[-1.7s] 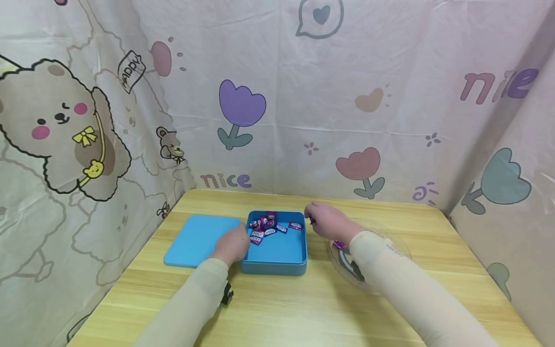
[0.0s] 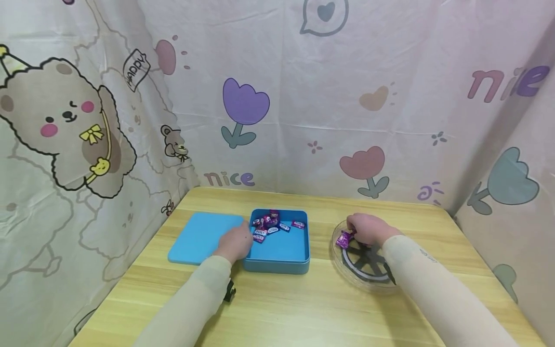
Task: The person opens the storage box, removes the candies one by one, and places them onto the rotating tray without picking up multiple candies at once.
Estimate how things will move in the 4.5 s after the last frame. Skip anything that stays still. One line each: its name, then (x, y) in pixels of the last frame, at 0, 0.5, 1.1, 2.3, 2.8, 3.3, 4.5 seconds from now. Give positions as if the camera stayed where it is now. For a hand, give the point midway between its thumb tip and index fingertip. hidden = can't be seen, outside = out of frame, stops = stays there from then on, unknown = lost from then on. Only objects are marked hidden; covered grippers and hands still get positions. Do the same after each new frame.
right hand: (351, 235) (348, 238) (344, 235) (304, 223) (285, 226) (266, 233) (252, 245)

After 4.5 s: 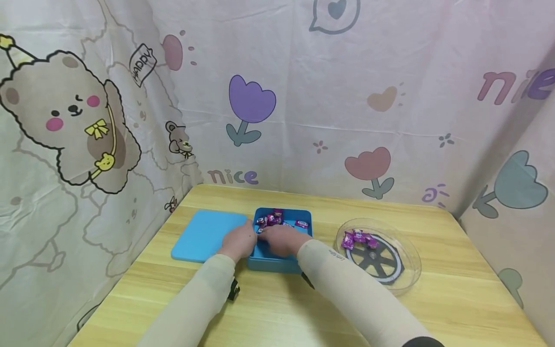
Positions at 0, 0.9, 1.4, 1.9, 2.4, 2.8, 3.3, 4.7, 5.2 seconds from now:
purple candy with white label: (262, 237) (277, 243) (282, 244) (292, 231) (317, 222) (335, 222) (358, 221) (375, 235) (375, 238)
right hand: (256, 244) (270, 250) (276, 249) (285, 235) (311, 226) (330, 225) (356, 226) (373, 238) (366, 235)

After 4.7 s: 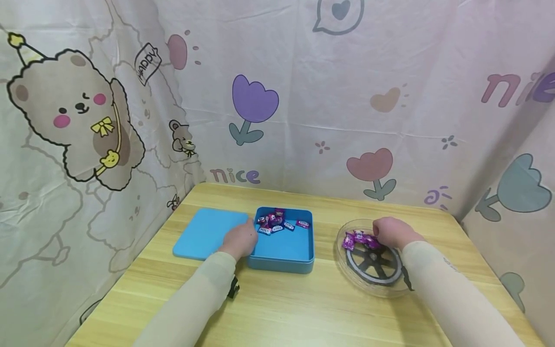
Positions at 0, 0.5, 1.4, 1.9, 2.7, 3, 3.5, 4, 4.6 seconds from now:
blue and white wrapped candy: (277, 228) (277, 228) (277, 228) (277, 228) (277, 228) (275, 229) (277, 230) (282, 237) (287, 244)
right hand: (374, 239) (367, 235) (322, 225) (300, 223) (273, 232) (269, 237) (271, 239) (276, 242) (278, 246)

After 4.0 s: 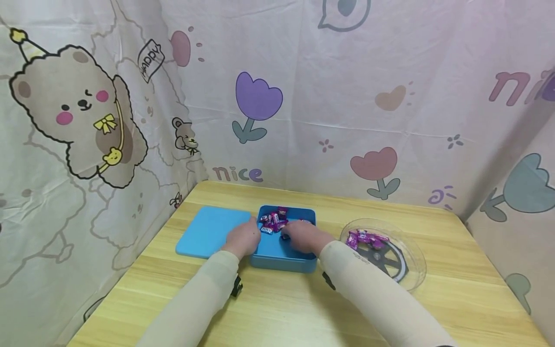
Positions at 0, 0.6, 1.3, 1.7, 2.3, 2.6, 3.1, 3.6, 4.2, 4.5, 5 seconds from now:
blue and white wrapped candy: (285, 236) (290, 243) (289, 242) (297, 232) (327, 224) (338, 223) (362, 224) (372, 226) (373, 231) stops
right hand: (279, 241) (281, 245) (282, 245) (289, 236) (321, 227) (335, 226) (357, 229) (369, 231) (369, 231) (366, 230) (347, 226)

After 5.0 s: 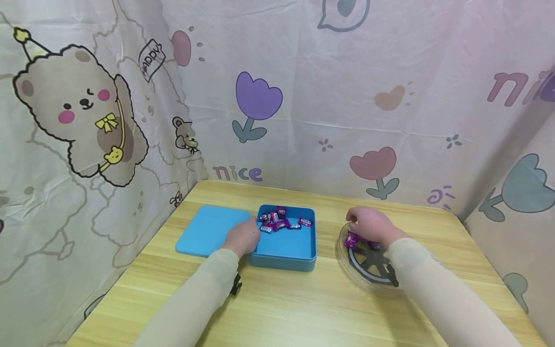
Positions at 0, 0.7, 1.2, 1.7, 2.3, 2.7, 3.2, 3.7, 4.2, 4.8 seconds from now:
magenta wrapped candy: (281, 225) (281, 225) (281, 225) (279, 225) (280, 230) (285, 238) (288, 242) (287, 238) (319, 220) (370, 219)
right hand: (346, 224) (315, 221) (292, 227) (277, 233) (278, 237) (282, 242) (282, 246) (282, 240) (310, 221) (363, 221)

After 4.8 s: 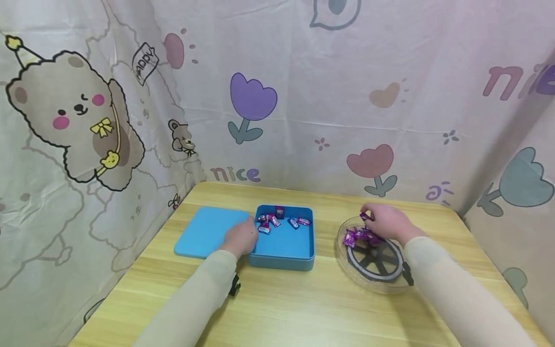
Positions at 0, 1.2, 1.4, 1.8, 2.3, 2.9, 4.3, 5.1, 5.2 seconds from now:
magenta wrapped candy: (367, 217) (387, 236) (388, 236) (390, 238) (392, 240) stops
right hand: (360, 219) (390, 242) (389, 240) (376, 235) (349, 230) (307, 223) (284, 235) stops

